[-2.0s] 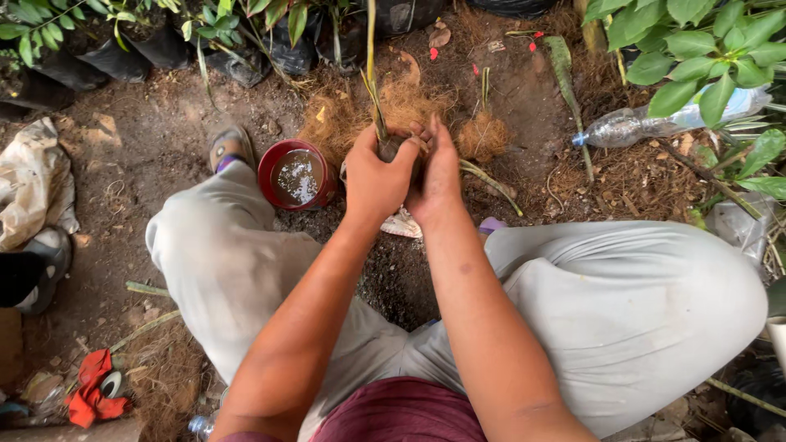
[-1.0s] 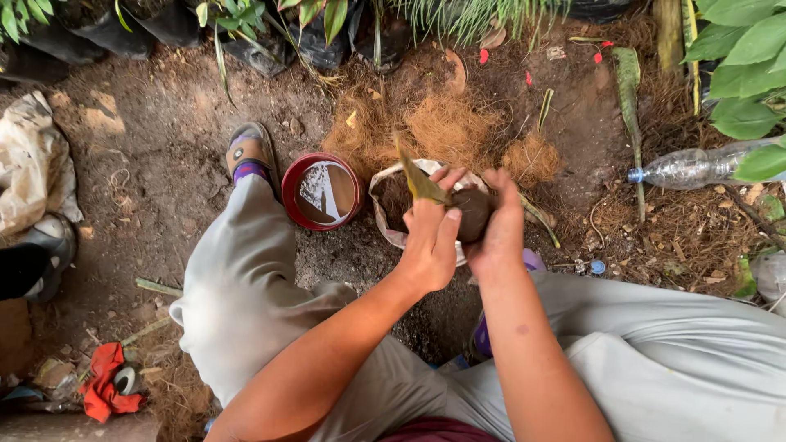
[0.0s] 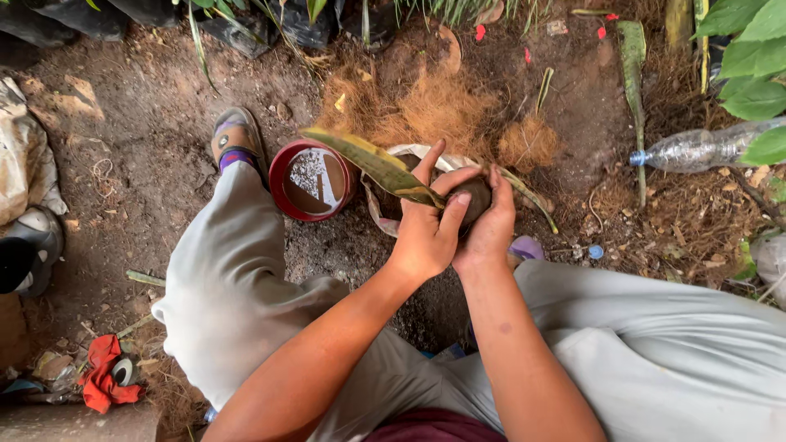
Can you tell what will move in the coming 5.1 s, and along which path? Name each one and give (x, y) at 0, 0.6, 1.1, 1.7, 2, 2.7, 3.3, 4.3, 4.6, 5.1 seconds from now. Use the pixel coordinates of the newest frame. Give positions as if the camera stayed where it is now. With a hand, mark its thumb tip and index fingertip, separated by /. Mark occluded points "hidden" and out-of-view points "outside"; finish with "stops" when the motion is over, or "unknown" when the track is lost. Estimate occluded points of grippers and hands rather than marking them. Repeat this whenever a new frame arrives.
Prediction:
snake plant with soil ball: (467, 200) (465, 197) (458, 208) (458, 201) (474, 211) (478, 201) (480, 210) (482, 211) (460, 203) (453, 207)
left hand: (462, 201)/(474, 172) (464, 206)/(472, 169) (461, 212)/(464, 185) (471, 208)/(457, 166) (482, 234)/(474, 184) (483, 227)/(459, 162) (477, 233)/(459, 179) (480, 241)/(469, 191) (477, 217)/(449, 179) (474, 216)/(442, 184)
right hand: (499, 174)/(482, 174) (499, 160)/(474, 153) (488, 174)/(464, 180) (514, 178)/(460, 176) (515, 168)/(484, 181) (531, 175)/(486, 167) (525, 181)/(492, 160) (514, 187)/(485, 183) (507, 191)/(492, 176) (488, 188)/(458, 187)

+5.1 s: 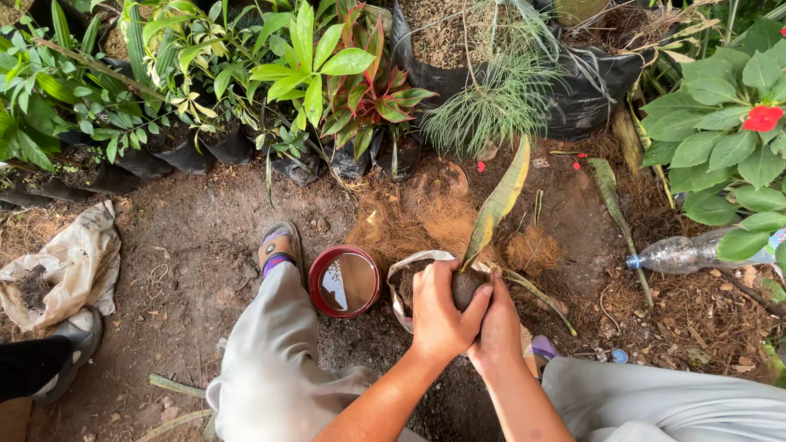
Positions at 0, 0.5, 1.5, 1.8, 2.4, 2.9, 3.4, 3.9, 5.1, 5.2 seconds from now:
snake plant with soil ball: (468, 286) (481, 294) (494, 300) (491, 288) (497, 296) (466, 282) (468, 282) (463, 282) (416, 256) (415, 256)
left hand: (485, 291)/(458, 264) (493, 308)/(476, 269) (502, 324)/(488, 293) (500, 313)/(482, 268) (504, 325)/(489, 279) (483, 288)/(467, 258) (486, 284)/(466, 260) (481, 279)/(463, 263) (436, 256)/(405, 242) (435, 257)/(405, 244)
right hand: (496, 274)/(471, 272) (502, 266)/(480, 272) (512, 268)/(501, 277) (513, 263)/(496, 261) (526, 263)/(502, 270) (532, 259)/(488, 253) (504, 259)/(476, 260) (508, 259)/(481, 259) (474, 269)/(473, 267) (471, 275)/(471, 271)

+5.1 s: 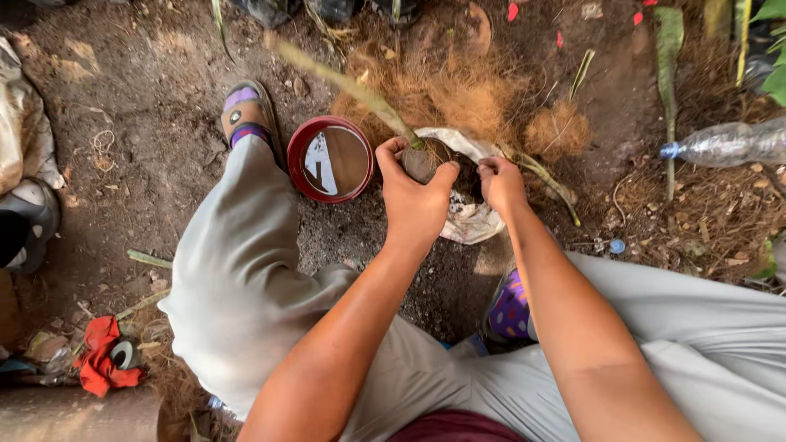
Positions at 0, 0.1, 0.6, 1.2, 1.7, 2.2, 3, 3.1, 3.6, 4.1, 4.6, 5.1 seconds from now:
snake plant with soil ball: (424, 161) (422, 161) (420, 163) (416, 168) (455, 172) (448, 174) (442, 178) (443, 176) (441, 178) (446, 179) (452, 185) (445, 178)
clump of dark soil: hidden hidden hidden hidden (481, 177) (482, 164) (475, 162) (473, 164) (478, 165) (480, 170) (485, 159) (491, 143)
left hand: (451, 163)/(409, 142) (450, 163)/(409, 143) (447, 164)/(409, 143) (443, 168)/(406, 148) (481, 176)/(453, 149) (467, 185)/(452, 158) (459, 191)/(441, 163) (459, 193)/(440, 164) (459, 191)/(441, 162) (464, 195)/(445, 162) (467, 202)/(452, 167) (460, 193)/(445, 163)
right hand: (482, 165)/(480, 162) (477, 171)/(477, 166) (457, 186)/(464, 162) (463, 181)/(472, 168) (475, 180)/(476, 167) (480, 175)/(479, 152) (479, 179)/(475, 159) (479, 180)/(475, 160) (497, 177)/(488, 154) (480, 184)/(475, 166) (476, 170)/(473, 153) (495, 147)/(495, 120)

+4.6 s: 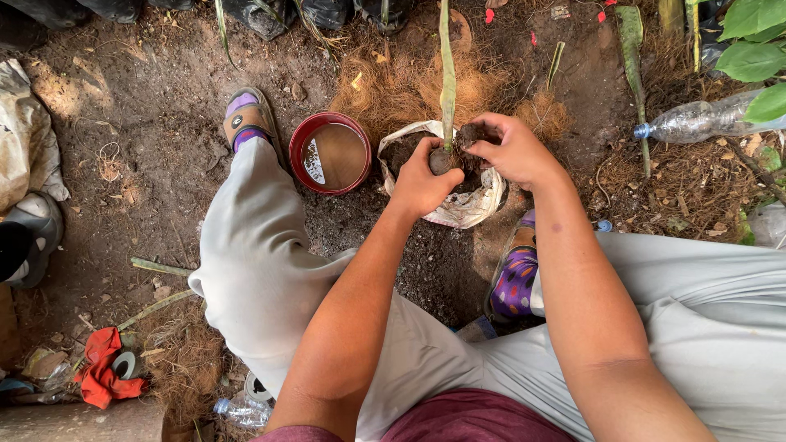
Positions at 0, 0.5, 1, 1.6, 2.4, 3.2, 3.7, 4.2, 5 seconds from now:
snake plant with soil ball: (445, 161) (438, 155) (434, 154) (427, 153) (434, 152) (484, 160) (475, 150) (478, 160) (489, 155)
clump of dark soil: (474, 136) (478, 118) (483, 117) (447, 138) (485, 104) (522, 114) hidden hidden hidden
left hand: (460, 174)/(444, 145) (453, 166)/(437, 142) (463, 163)/(431, 147) (447, 159)/(424, 141) (451, 142)/(435, 143) (470, 142)/(487, 118) (475, 134)/(473, 120) (471, 132)/(485, 123) (503, 150)/(494, 123)
right hand: (466, 147)/(462, 132) (482, 121)/(481, 98) (481, 115)/(479, 97) (453, 151)/(442, 127) (485, 123)/(483, 78) (529, 129)/(544, 101) (512, 168)/(510, 139) (506, 177)/(504, 152) (523, 159)/(552, 121)

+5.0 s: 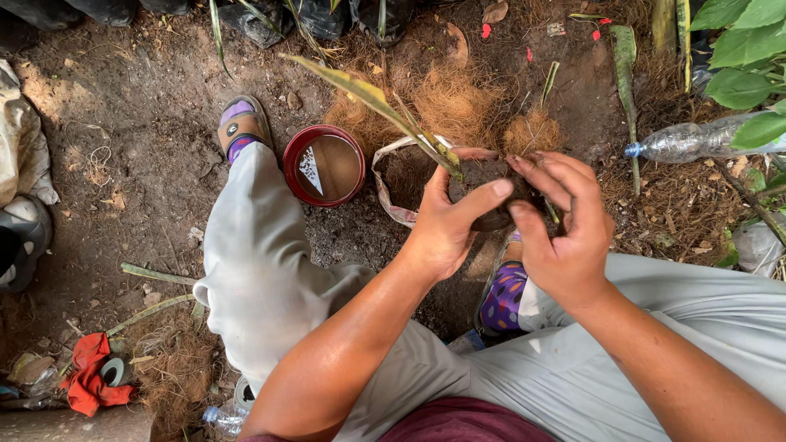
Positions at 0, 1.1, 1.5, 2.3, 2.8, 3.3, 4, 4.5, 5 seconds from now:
snake plant with soil ball: (485, 193) (475, 209) (479, 201) (483, 202) (491, 212) (487, 219) (484, 196) (492, 203) (482, 189)
left hand: (499, 188)/(490, 158) (472, 187)/(478, 172) (441, 171)/(484, 160) (480, 178)/(486, 162) (471, 173)/(493, 171) (467, 170)/(485, 172) (494, 194)/(487, 158) (504, 190)/(498, 169) (502, 197)/(483, 158)
right hand: (519, 202)/(547, 166) (493, 228)/(525, 190) (508, 230)/(520, 187) (509, 238)/(532, 170) (501, 244)/(508, 189) (487, 245)/(492, 198) (518, 220)/(520, 195) (518, 210)/(544, 165) (533, 208)/(563, 153)

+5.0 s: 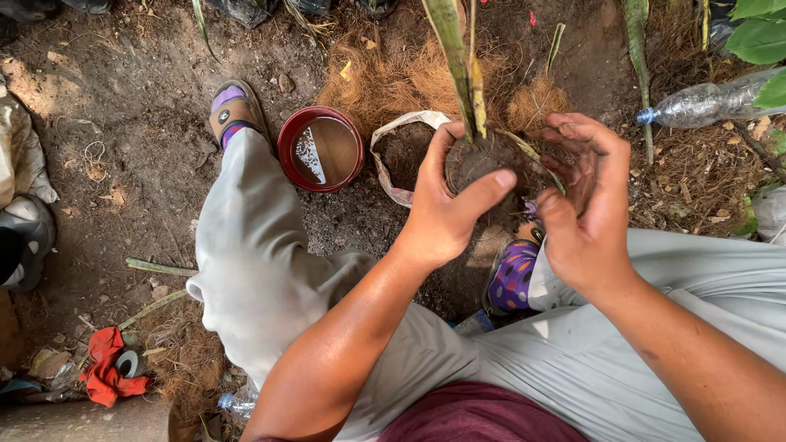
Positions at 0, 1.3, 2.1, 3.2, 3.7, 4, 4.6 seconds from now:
snake plant with soil ball: (484, 171) (501, 161) (503, 154) (496, 157) (485, 167) (482, 169) (469, 173)
left hand: (506, 178)/(485, 136) (496, 173)/(480, 123) (508, 182)/(489, 119) (505, 193)/(478, 120) (491, 178)/(473, 127) (501, 173)/(483, 130) (490, 167)/(477, 135)
right hand: (540, 190)/(573, 128) (516, 207)/(546, 163) (524, 189)/(557, 150) (536, 188)/(543, 161) (524, 192)/(546, 155) (513, 190)/(531, 144) (508, 196)/(509, 167)

